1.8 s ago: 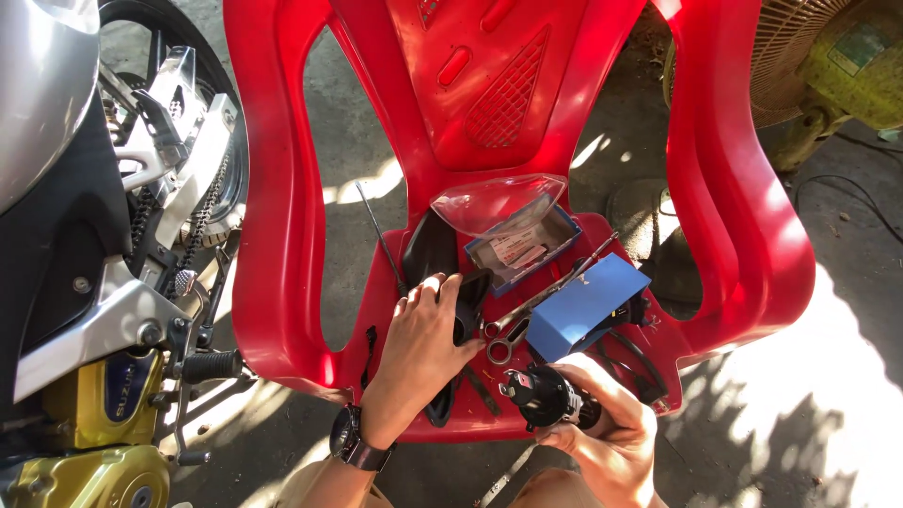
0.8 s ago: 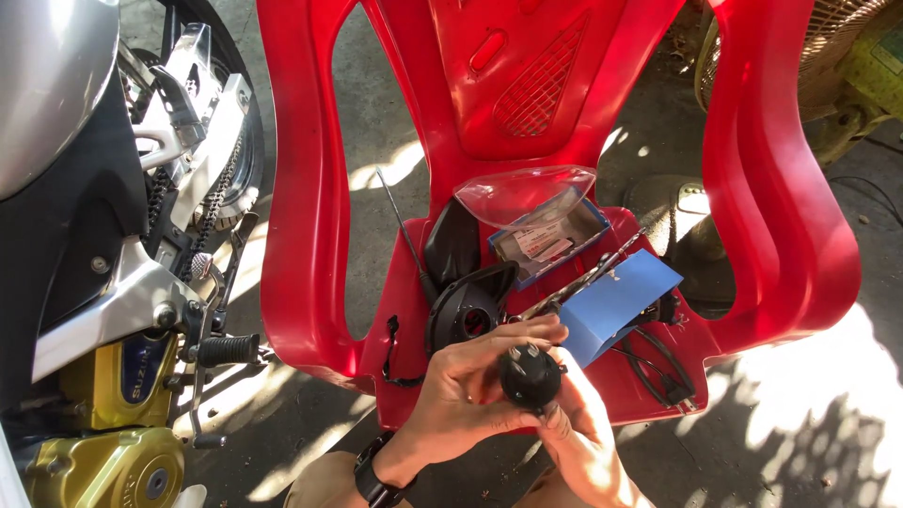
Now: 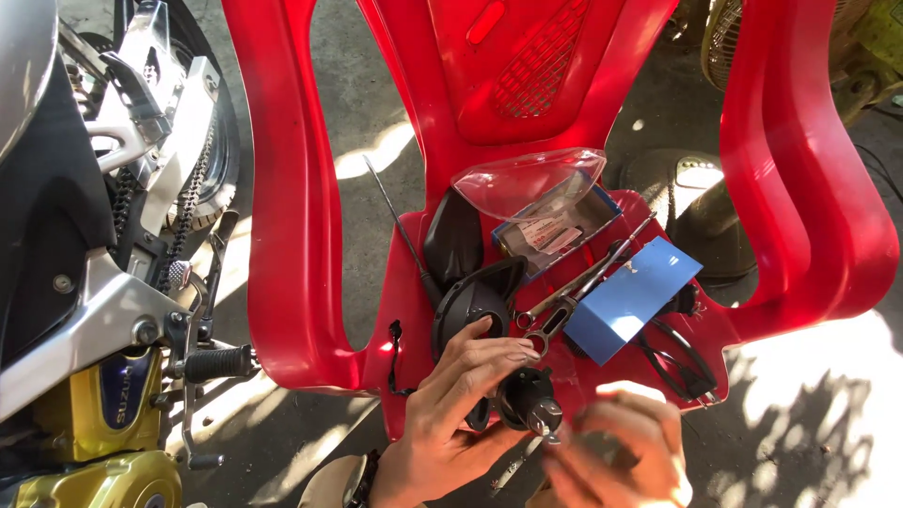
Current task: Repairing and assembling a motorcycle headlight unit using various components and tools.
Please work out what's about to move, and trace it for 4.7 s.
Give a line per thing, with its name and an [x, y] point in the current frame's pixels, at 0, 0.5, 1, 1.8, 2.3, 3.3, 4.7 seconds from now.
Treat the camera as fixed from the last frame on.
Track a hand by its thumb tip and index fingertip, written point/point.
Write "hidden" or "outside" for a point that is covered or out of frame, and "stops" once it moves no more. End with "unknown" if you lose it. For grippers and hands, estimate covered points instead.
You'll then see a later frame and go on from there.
black LED headlight bulb: [528, 399] [490, 387] [475, 370] [577, 385] [527, 368] [509, 379] [517, 364]
blue box with foam insert: [631, 299] [631, 299] [631, 299] [631, 299] [599, 307] [682, 256] [675, 293]
round finned lamp with cable and plug: hidden hidden hidden hidden hidden [630, 358] [581, 348]
left hand: [539, 421]/[521, 357] [518, 417]/[499, 346] [481, 387]/[483, 327] [575, 417]/[586, 357] [542, 401]/[532, 333] [524, 417]/[516, 345] [528, 388]/[529, 328]
right hand: [537, 457]/[551, 429] outside/[605, 490] [684, 365]/[692, 348] [667, 354]/[682, 330] [623, 330]/[611, 265] [666, 293]/[735, 261] [571, 406]/[601, 397]

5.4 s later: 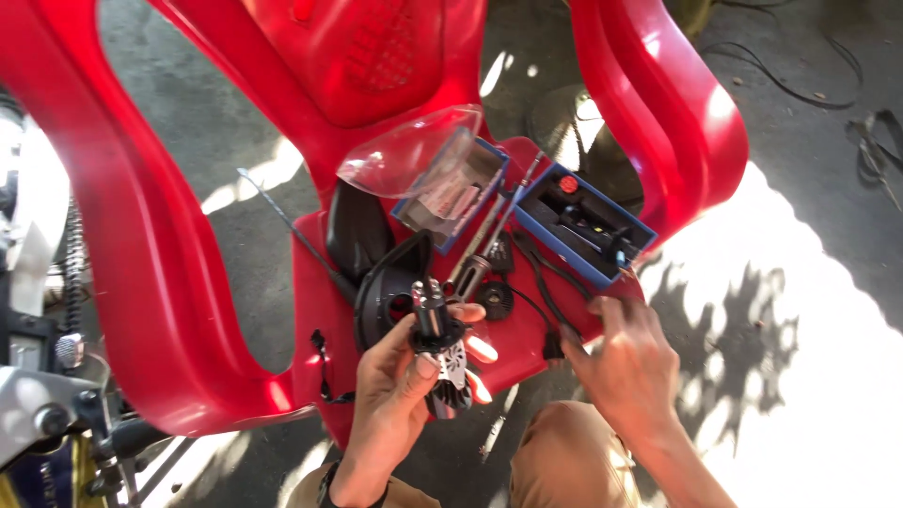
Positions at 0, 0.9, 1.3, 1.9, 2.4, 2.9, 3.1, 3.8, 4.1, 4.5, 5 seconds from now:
black LED headlight bulb: [442, 353] [407, 338] [428, 334] [435, 358] [394, 341] [405, 337] [408, 338] [406, 346] [411, 343] [427, 336] [403, 322]
black-handled cutting pliers: [547, 279] [615, 360] [692, 362] [579, 311] [544, 325] [534, 349] [539, 349] [537, 383] [535, 398] [537, 339] [546, 303]
left hand: [425, 356]/[458, 313] [364, 313]/[434, 306] [446, 365]/[427, 312] [463, 374]/[408, 337] [351, 349]/[380, 275] [376, 350]/[395, 286] [387, 348]/[396, 285] [356, 339]/[412, 275] [363, 338]/[410, 278] [356, 353]/[391, 273] [354, 323]/[402, 276]
right hand: [567, 332]/[594, 309] [672, 402]/[653, 364] [662, 406]/[649, 403] [533, 361]/[524, 337] [490, 388]/[495, 339] [449, 411]/[480, 337] [456, 406]/[486, 333] [449, 420]/[482, 348] [448, 411]/[477, 346] [470, 378]/[493, 324] [548, 346]/[506, 320]

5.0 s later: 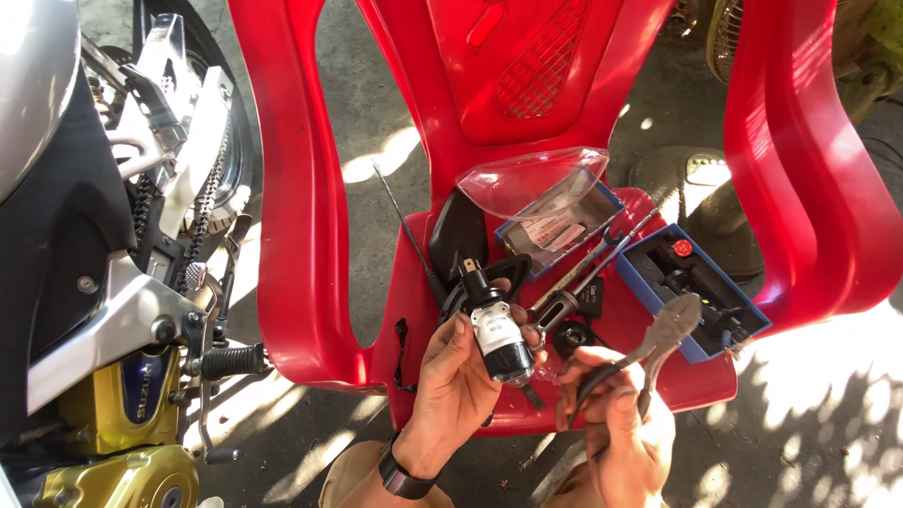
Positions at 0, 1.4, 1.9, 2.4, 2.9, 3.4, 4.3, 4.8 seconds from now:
black LED headlight bulb: [495, 329] [537, 367] [545, 363] [538, 360] [531, 359] [493, 360] [478, 347] [504, 399]
black-handled cutting pliers: [649, 353] [689, 354] [683, 347] [678, 349] [674, 351] [670, 348] [620, 360] [602, 404]
left hand: [455, 317]/[502, 286] [545, 385]/[505, 328] [552, 387]/[517, 326] [551, 385]/[514, 321] [548, 384]/[514, 320] [460, 362]/[504, 307] [451, 316]/[494, 310] [481, 396]/[528, 390]
right hand: [634, 394]/[588, 355] [625, 372]/[622, 345] [617, 370]/[616, 343] [614, 371]/[612, 345] [610, 373]/[606, 348] [608, 372]/[603, 345] [616, 395]/[601, 355] unknown

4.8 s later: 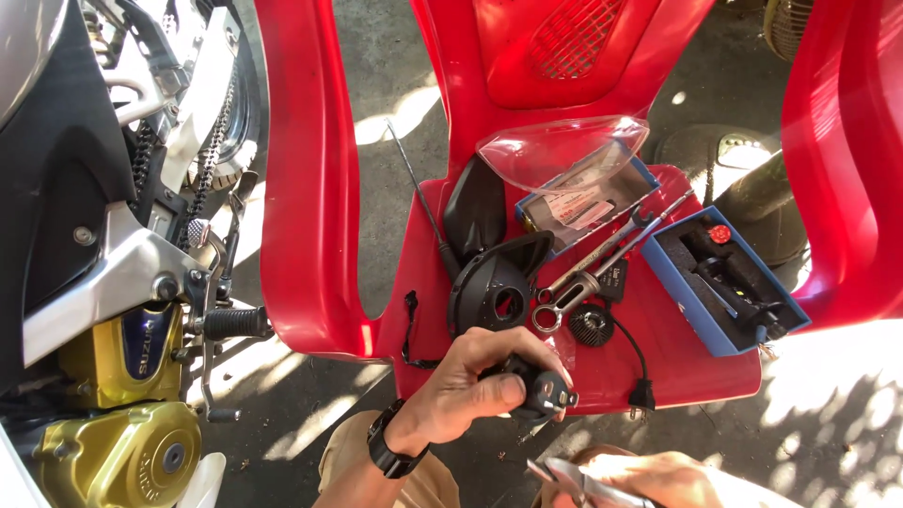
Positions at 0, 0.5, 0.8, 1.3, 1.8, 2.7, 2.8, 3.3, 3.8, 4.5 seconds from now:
black LED headlight bulb: [533, 392] [552, 411] [555, 406] [506, 352] [519, 368] [558, 391] [561, 393] [567, 397] [566, 386] [551, 372]
black-handled cutting pliers: [624, 399] [601, 442] [588, 466] [733, 394] [649, 456] [591, 461] [595, 456] [596, 460] [592, 452] [551, 500]
left hand: [512, 389]/[557, 383] [537, 412]/[574, 400] [537, 400]/[575, 394] [486, 329]/[533, 323] [497, 360]/[547, 347] [537, 378]/[582, 371] [538, 380]/[585, 372] [544, 385]/[591, 379] [552, 381]/[585, 374] [536, 359]/[569, 353]

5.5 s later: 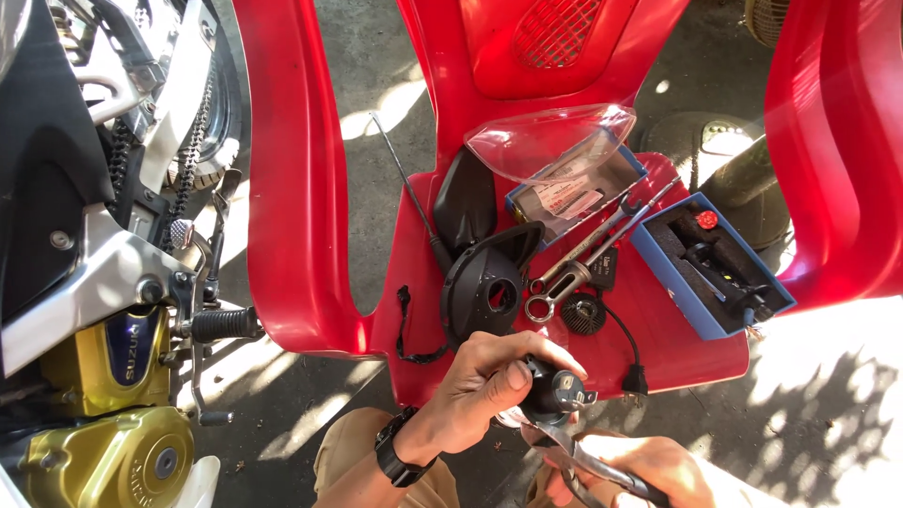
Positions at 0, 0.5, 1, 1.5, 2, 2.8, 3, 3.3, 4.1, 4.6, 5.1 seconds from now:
black LED headlight bulb: [547, 394] [549, 386] [559, 387] [562, 388] [556, 413] [552, 432] [556, 424] [558, 418] [556, 396] [520, 356] [506, 337]
black-handled cutting pliers: [576, 457] [594, 451] [604, 444] [605, 448] [582, 481] [580, 491] [582, 481] [590, 476] [593, 455] [638, 481] [676, 338]
left hand: [521, 373]/[575, 377] [535, 363]/[574, 371] [555, 360]/[575, 382] [558, 361]/[575, 390] [551, 391]/[573, 393] [536, 421]/[572, 406] [537, 408]/[577, 403] [538, 400]/[577, 397] [551, 372]/[578, 384] [506, 332]/[536, 319] [450, 301]/[504, 284]
right hand: [601, 484]/[586, 480] [628, 492]/[571, 461] [640, 490]/[581, 468] [625, 494]/[615, 502] [596, 493]/[566, 462] outside/[578, 479] outside/[579, 468] outside/[578, 457] [601, 463]/[582, 479] [669, 452]/[662, 408] [661, 380]/[684, 340]

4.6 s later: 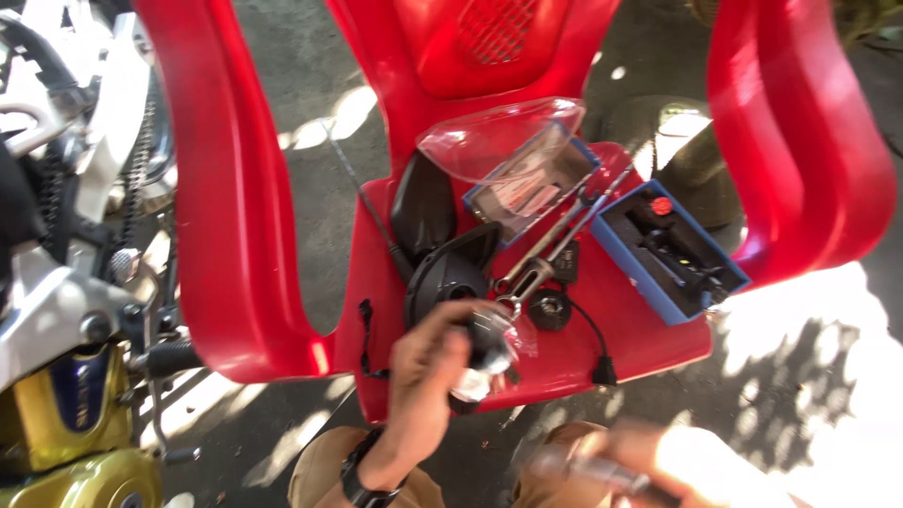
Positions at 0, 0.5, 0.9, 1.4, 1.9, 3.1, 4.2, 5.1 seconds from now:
black LED headlight bulb: [480, 358] [462, 342] [470, 351] [636, 404] [624, 391] [573, 398] [635, 346] [499, 411]
black and chrome headlight reflector housing: [447, 278] [447, 278] [447, 278] [447, 278] [450, 306] [435, 353] [434, 340] [437, 387]
black-handled cutting pliers: [600, 474] [633, 324] stops
left hand: [462, 336]/[495, 319] [402, 311]/[457, 288] [415, 328]/[470, 304] [504, 380]/[452, 300] [467, 329]/[417, 280] [369, 333]/[424, 314] [366, 356]/[409, 306] [382, 353]/[429, 346]
right hand: [638, 437]/[628, 393] [628, 365]/[647, 323] [638, 412]/[659, 358] [625, 441]/[634, 382] [603, 415]/[642, 369] [546, 414]/[589, 348] [622, 372]/[661, 329] [470, 436]/[495, 366]

